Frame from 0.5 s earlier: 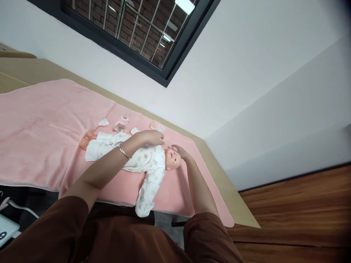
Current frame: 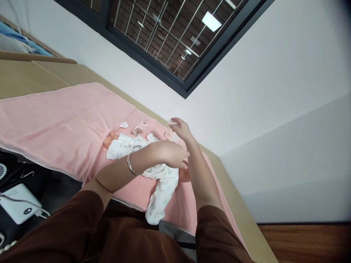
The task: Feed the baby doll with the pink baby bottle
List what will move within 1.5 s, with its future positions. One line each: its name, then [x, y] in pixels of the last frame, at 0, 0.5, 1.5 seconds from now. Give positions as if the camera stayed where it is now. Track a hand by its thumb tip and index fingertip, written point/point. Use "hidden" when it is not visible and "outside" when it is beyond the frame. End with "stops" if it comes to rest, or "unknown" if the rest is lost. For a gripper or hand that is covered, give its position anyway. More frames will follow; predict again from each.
pink baby bottle: [140, 129] [138, 127] [178, 148]
left hand: [187, 166]/[182, 164] [185, 172]/[184, 166] [179, 160]/[181, 154]
right hand: [171, 125]/[171, 120] [143, 127]/[141, 122] [180, 149]/[178, 145]

